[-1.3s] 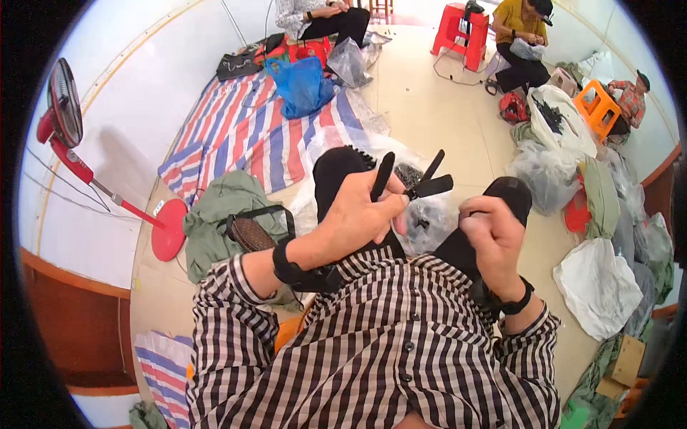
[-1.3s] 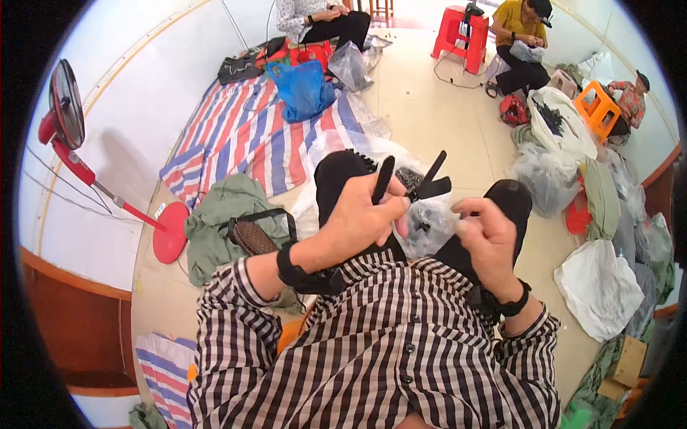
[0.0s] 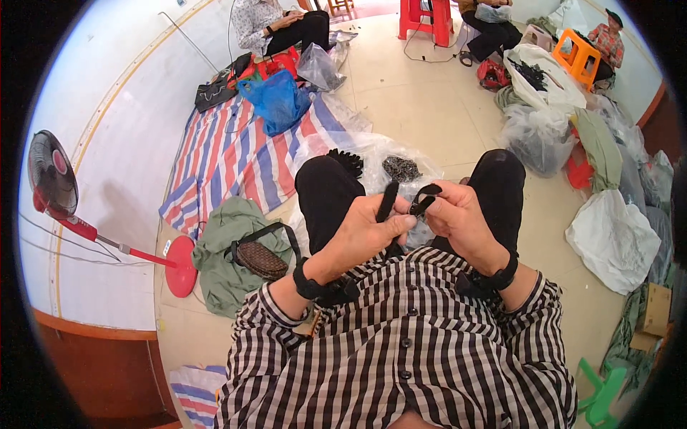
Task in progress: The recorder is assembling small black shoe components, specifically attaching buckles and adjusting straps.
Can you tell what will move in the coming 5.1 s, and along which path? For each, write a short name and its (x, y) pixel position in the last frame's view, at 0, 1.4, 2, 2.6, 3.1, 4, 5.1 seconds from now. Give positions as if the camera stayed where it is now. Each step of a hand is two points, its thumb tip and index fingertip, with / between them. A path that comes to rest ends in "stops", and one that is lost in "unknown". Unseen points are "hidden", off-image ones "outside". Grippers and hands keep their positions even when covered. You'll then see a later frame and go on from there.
black strap with buckle: (416, 207) (418, 189) (421, 182) (423, 188) (424, 188) (423, 207) (427, 198)
black shoe strap: (386, 203) (392, 194) (399, 186) (405, 191) (407, 197) (401, 210) (399, 206)
left hand: (414, 221)/(413, 218) (417, 196)/(419, 193) (417, 190)/(419, 187) (417, 194)/(418, 192) (415, 195)/(417, 192) (417, 211)/(417, 210) (425, 208)/(426, 207)
right hand: (424, 200)/(425, 205) (432, 189)/(429, 193) (434, 182)/(433, 188) (435, 188)/(437, 196) (435, 189)/(439, 197) (426, 218)/(431, 194) (445, 203)/(442, 200)

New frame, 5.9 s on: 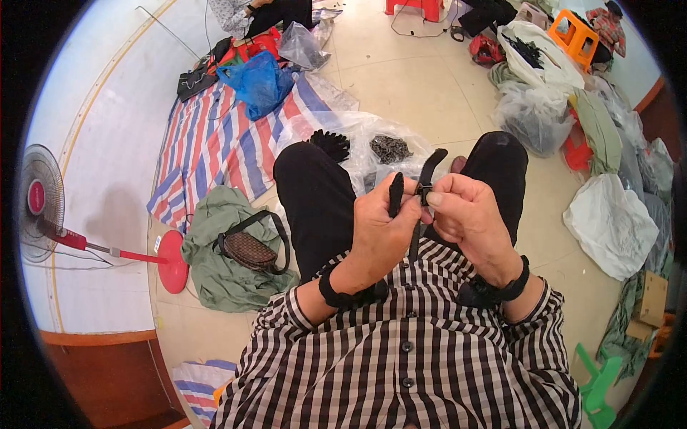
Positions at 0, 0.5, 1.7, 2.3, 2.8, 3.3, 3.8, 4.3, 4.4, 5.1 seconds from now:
black strap with buckle: (423, 192) (424, 196) (422, 214) (419, 223) (419, 229) (419, 241) (419, 225) (418, 205) (415, 204) (301, 175)
black shoe strap: (395, 196) (399, 201) (397, 235) (385, 228) (392, 245) (383, 245) (378, 228) (385, 216) (385, 216) hidden
left hand: (417, 198)/(419, 196) (417, 203)/(420, 200) (417, 225)/(413, 218) (410, 230)/(407, 226) (411, 239)/(410, 233) (413, 248)/(415, 240) (408, 236)/(415, 229) (409, 225)/(407, 227) (405, 225)/(405, 225) (298, 188)/(298, 186)
right hand: (437, 194)/(437, 200) (433, 198)/(435, 198) (427, 222)/(430, 215) (426, 231)/(430, 222) (419, 243)/(428, 224) (429, 232)/(430, 237) (438, 202)/(438, 206) (420, 203)/(423, 207) (421, 197)/(423, 202) (425, 232)/(419, 227)

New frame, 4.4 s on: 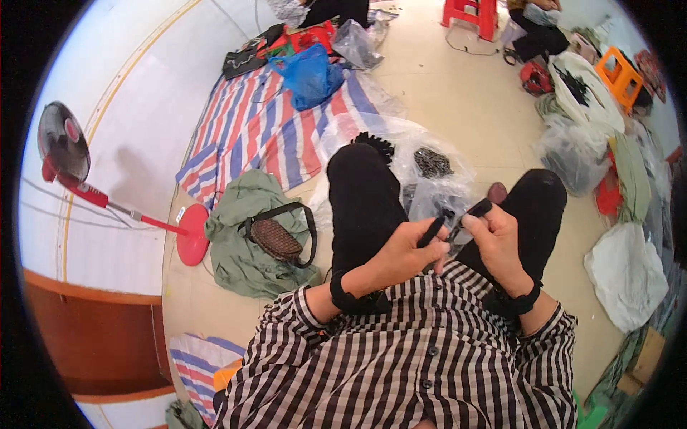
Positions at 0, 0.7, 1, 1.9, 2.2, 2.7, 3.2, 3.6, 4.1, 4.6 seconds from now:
black strap with buckle: (459, 225) (342, 175) (349, 157) hidden hidden hidden hidden hidden hidden hidden
black shoe strap: (429, 233) hidden hidden (399, 202) (427, 231) (439, 218) (450, 236) (427, 212) (438, 210) (452, 226)
small metal buckle: hidden hidden hidden hidden (485, 236) (484, 242) (476, 239) (470, 235) (462, 232) (478, 225)
left hand: (447, 244)/(447, 244) (337, 186)/(337, 185) (346, 167)/(345, 165) (399, 195)/(422, 193) (437, 231)/(451, 212) (447, 234)/(456, 235) (461, 250)/(466, 242) (446, 227)/(443, 227) (451, 227)/(454, 227) (447, 234)/(457, 225)
right hand: (466, 219)/(467, 225) (457, 252)/(452, 246) (457, 254)/(454, 248) (462, 225)/(451, 220) (486, 235)/(472, 225) (491, 230)/(466, 220) (468, 235)/(447, 228) (458, 242)/(459, 221) (463, 241)/(464, 222) (481, 234)/(477, 216)

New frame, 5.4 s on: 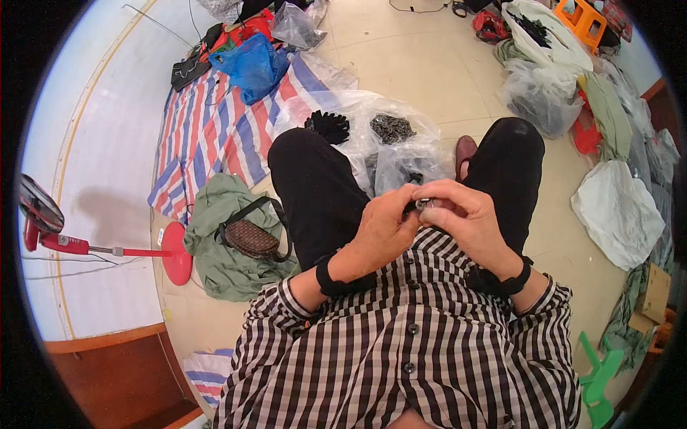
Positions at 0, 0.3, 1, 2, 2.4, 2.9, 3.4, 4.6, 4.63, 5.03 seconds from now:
black shoe strap: (410, 207) (425, 207) (427, 205) (442, 202) (440, 198) (433, 199) (432, 205) (411, 218) (410, 217) (420, 232)
small metal buckle: (423, 203) (442, 201) (445, 196) (435, 208) (433, 205) (435, 200) (424, 202) (390, 218) (389, 217) (405, 230)
left hand: (419, 210)/(425, 193) (414, 209)/(421, 206) (415, 204)/(421, 209) (426, 206)/(426, 218) (426, 202)/(425, 215) (412, 201)/(418, 189) (406, 193)/(402, 210) (363, 208)/(360, 231) (364, 212)/(360, 233) (368, 226)/(371, 245)
right hand: (433, 213)/(425, 197) (446, 208)/(437, 194) (448, 203)/(439, 188) (445, 211)/(438, 197) (440, 212)/(433, 197) (436, 207)/(429, 185) (431, 212)/(423, 195) (401, 230)/(389, 210) (402, 228)/(391, 207) (415, 232)/(409, 214)

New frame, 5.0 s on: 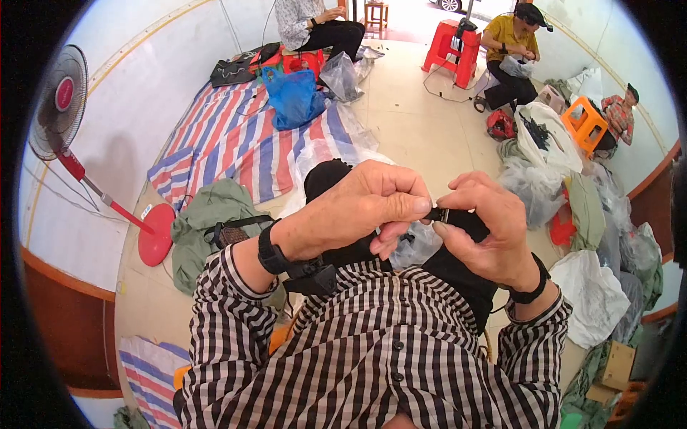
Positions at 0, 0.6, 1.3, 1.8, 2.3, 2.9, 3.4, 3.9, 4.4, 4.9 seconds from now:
black shoe strap: (451, 217) (437, 226) (439, 230) (440, 244) (441, 249) (435, 257) (433, 255) (432, 263) (422, 267) (421, 260)
small metal buckle: (442, 214) (427, 224) (436, 230) (434, 243) (434, 249) (427, 256) (427, 253) (425, 261) (415, 265) (418, 261)
left hand: (426, 204)/(420, 221) (421, 216)/(415, 225) (423, 228)/(418, 237) (416, 236)/(415, 249) (420, 245)/(414, 256) (413, 261)/(409, 263) (411, 254)/(410, 257) (412, 259)/(411, 267) (404, 265)/(401, 264) (408, 266)/(404, 267)
right hand: (443, 224)/(448, 204) (436, 231)/(438, 217) (437, 242)/(440, 223) (431, 254)/(435, 233) (432, 261)/(435, 240) (427, 264)/(429, 244) (426, 264)/(426, 244) (424, 268)/(428, 251) (424, 275)/(422, 257) (426, 265)/(429, 258)

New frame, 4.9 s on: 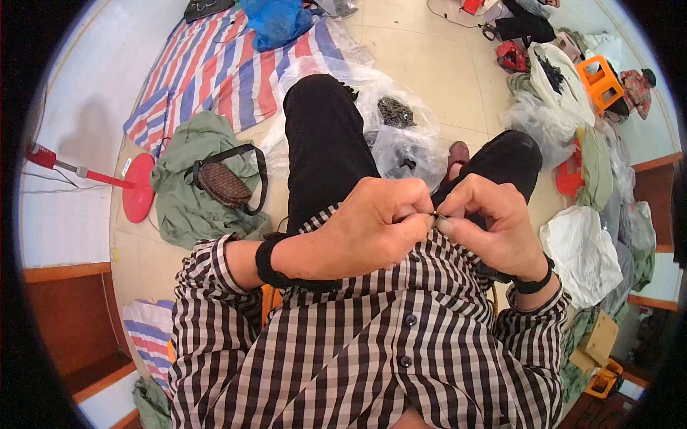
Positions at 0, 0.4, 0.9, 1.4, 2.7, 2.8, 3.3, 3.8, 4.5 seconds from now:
black shoe strap: (440, 217) (436, 219) (442, 204) (439, 149) (442, 173) (442, 173) (452, 163) (444, 142) (445, 156)
small metal buckle: (436, 218) (431, 218) (441, 204) (422, 157) (442, 170) (442, 170) (443, 166) (435, 153) (436, 161)
left hand: (422, 224)/(416, 225) (420, 226)/(414, 239) (433, 212)/(426, 227) (415, 160)/(415, 172) (441, 177)/(440, 189) (441, 177)/(441, 187) (440, 173)/(444, 179) (432, 154)/(436, 159) (436, 166)/(436, 174)
right hand: (446, 223)/(451, 214) (442, 230)/(448, 222) (442, 219)/(443, 204) (474, 193)/(496, 166) (456, 161)/(448, 172) (456, 161)/(448, 172) (460, 150)/(454, 166) (451, 155)/(447, 136) (443, 163)/(440, 156)

